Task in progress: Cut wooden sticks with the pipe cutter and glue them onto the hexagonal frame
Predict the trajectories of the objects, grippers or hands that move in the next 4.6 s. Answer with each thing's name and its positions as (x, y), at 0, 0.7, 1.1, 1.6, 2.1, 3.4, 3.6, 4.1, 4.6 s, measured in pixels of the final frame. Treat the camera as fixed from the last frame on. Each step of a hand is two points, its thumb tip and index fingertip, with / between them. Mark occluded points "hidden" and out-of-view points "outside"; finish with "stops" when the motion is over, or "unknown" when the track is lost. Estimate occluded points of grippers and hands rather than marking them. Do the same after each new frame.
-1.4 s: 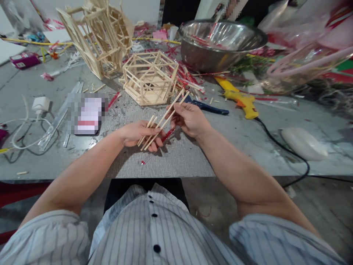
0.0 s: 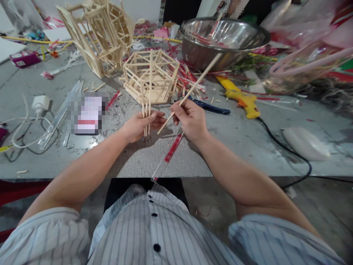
bunch of short wooden sticks: (145, 119) (140, 106) (146, 109) (147, 119) (145, 115) (159, 117) stops
long wooden stick: (150, 92) (150, 76) (156, 82) (155, 93) (144, 89) (177, 93) (185, 97) (181, 94) (178, 91)
long wooden stick: (189, 93) (167, 102) (182, 89) (175, 104) hidden hidden hidden hidden hidden
left hand: (160, 113)/(163, 117) (151, 105)/(153, 113) (151, 109)/(152, 114) (157, 113)/(155, 116) (154, 106)/(154, 108) (168, 125)/(167, 127) (167, 128)/(170, 130) (166, 129)/(169, 133) (164, 129)/(161, 133)
right hand: (171, 105)/(170, 110) (161, 118)/(163, 122) (178, 99)/(180, 101) (178, 105)/(175, 95) (154, 135)/(156, 104) (160, 118)/(157, 113) (160, 120)/(159, 123) stops

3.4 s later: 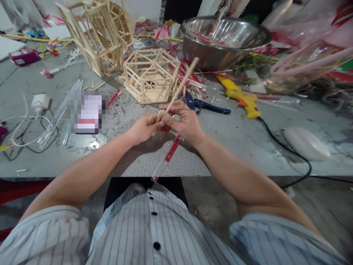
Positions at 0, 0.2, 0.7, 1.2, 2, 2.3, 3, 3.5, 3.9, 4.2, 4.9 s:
blue pipe cutter: (194, 104) (194, 104) (194, 104) (194, 104) (194, 104) (194, 104) (194, 104) (194, 104) (194, 104) (190, 108) (220, 84)
bunch of short wooden sticks: (160, 116) (162, 119) (162, 119) (163, 117) (162, 118) (162, 117) (162, 123) (162, 122) (159, 123) (146, 107) (150, 110)
long wooden stick: (178, 91) (186, 96) (182, 93) (179, 90) (178, 92) (179, 90) (176, 95) (178, 95) (176, 97) (153, 73) (158, 78)
left hand: (169, 124)/(168, 126) (168, 127)/(171, 129) (166, 128)/(169, 133) (164, 128)/(162, 132) (163, 130)/(161, 132) (163, 128)/(161, 131) (166, 127)/(163, 133) (167, 125)/(167, 133) (165, 124)/(161, 133) (151, 109)/(150, 113) (156, 112)/(154, 116)
right hand: (160, 117)/(157, 112) (161, 118)/(159, 122) (159, 120)/(158, 124) (159, 119)/(158, 122) (157, 122)/(158, 124) (158, 120)/(158, 123) (158, 117)/(163, 120) (158, 116)/(165, 119) (159, 114)/(162, 117) (183, 106)/(191, 111) (215, 94)/(219, 100)

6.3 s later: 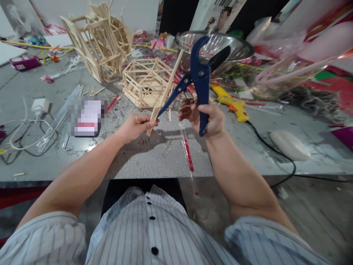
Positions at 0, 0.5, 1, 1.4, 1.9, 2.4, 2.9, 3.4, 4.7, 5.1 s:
blue pipe cutter: (199, 77) (185, 90) (206, 81) (178, 100) (165, 109) (165, 108) (164, 109) (167, 111) (165, 108) (168, 106)
bunch of short wooden sticks: (152, 121) (157, 126) (143, 114) (140, 111) (143, 109) (144, 109) (145, 111) (144, 118) (140, 104) (138, 104)
long wooden stick: (167, 91) (175, 100) (162, 84) (162, 81) (172, 85) (174, 85) (168, 84) (160, 97) (165, 90) (165, 90)
left hand: (158, 124)/(157, 126) (163, 131)/(161, 134) (146, 115)/(144, 121) (144, 111)/(142, 118) (145, 112)/(146, 110) (145, 111)/(145, 107) (145, 114)/(145, 117) (150, 115)/(151, 119) (141, 107)/(141, 117) (143, 110)/(141, 114)
right hand: (198, 106)/(196, 108) (188, 112)/(183, 105) (185, 111)/(190, 98) (177, 122)/(180, 94) (172, 129)/(165, 109) (173, 128)/(168, 100) (174, 128)/(167, 111) (176, 131)/(173, 128) (173, 131)/(170, 126) (176, 128)/(169, 120)

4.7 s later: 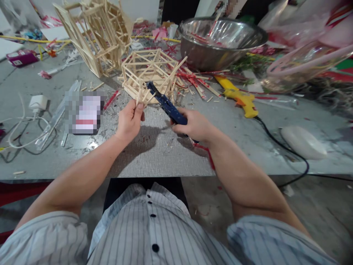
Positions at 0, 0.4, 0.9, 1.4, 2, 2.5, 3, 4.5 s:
bunch of short wooden sticks: (138, 99) (137, 100) (139, 102) (135, 99) (139, 102) (136, 99) (133, 98) (131, 98)
long wooden stick: (165, 83) (166, 84) (169, 78) (171, 78) (170, 79) (168, 79) (172, 79) (176, 67)
right hand: (174, 128)/(171, 123) (177, 125)/(170, 116) (174, 125)/(166, 115) (175, 126)/(166, 114) (174, 125)/(167, 117) (172, 127)/(165, 116) (174, 128)/(165, 115) (175, 126)/(166, 98)

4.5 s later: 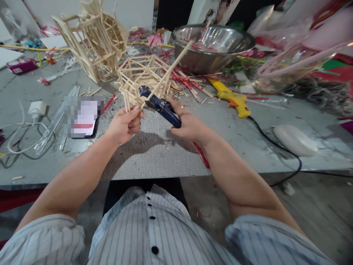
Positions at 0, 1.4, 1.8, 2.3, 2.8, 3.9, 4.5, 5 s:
blue pipe cutter: (159, 106) (167, 127) stops
bunch of short wooden sticks: (127, 102) (146, 116) (146, 116) (146, 115) (147, 119) (143, 120) (149, 118) (150, 118)
long wooden stick: (168, 73) (163, 118) (162, 118) (163, 117) (163, 123) (169, 119) (158, 127) (158, 129)
left hand: (141, 103)/(137, 117) (155, 121)/(152, 130) (155, 120)/(151, 130) (154, 120)/(151, 129) (156, 125)/(152, 135) (156, 121)/(153, 124) (163, 124)/(161, 127) (164, 128)/(162, 129)
right hand: (171, 128)/(161, 101) (167, 116)/(165, 114) (167, 116)/(167, 115) (165, 116)/(168, 116) (163, 122)/(167, 122) (165, 108)/(168, 112) (156, 120)/(158, 122) (156, 124)/(158, 124)

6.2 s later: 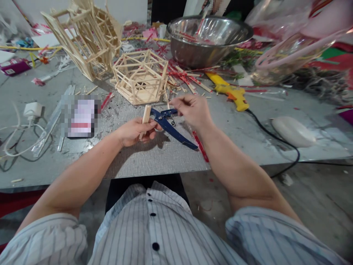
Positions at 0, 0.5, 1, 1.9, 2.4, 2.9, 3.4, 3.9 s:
bunch of short wooden sticks: (146, 120) (136, 118) (136, 118) (146, 117) (151, 119) (153, 119) (155, 119) (155, 119)
long wooden stick: (167, 99) (165, 96) (162, 94) (151, 88) (156, 90) (160, 94) (166, 89) (168, 90)
left hand: (158, 123)/(159, 130) (146, 115)/(153, 118) (147, 114)/(152, 117) (156, 128)/(161, 120) (159, 129)/(159, 136) (161, 133)/(160, 128) (157, 129)/(157, 130) (158, 130)/(161, 130)

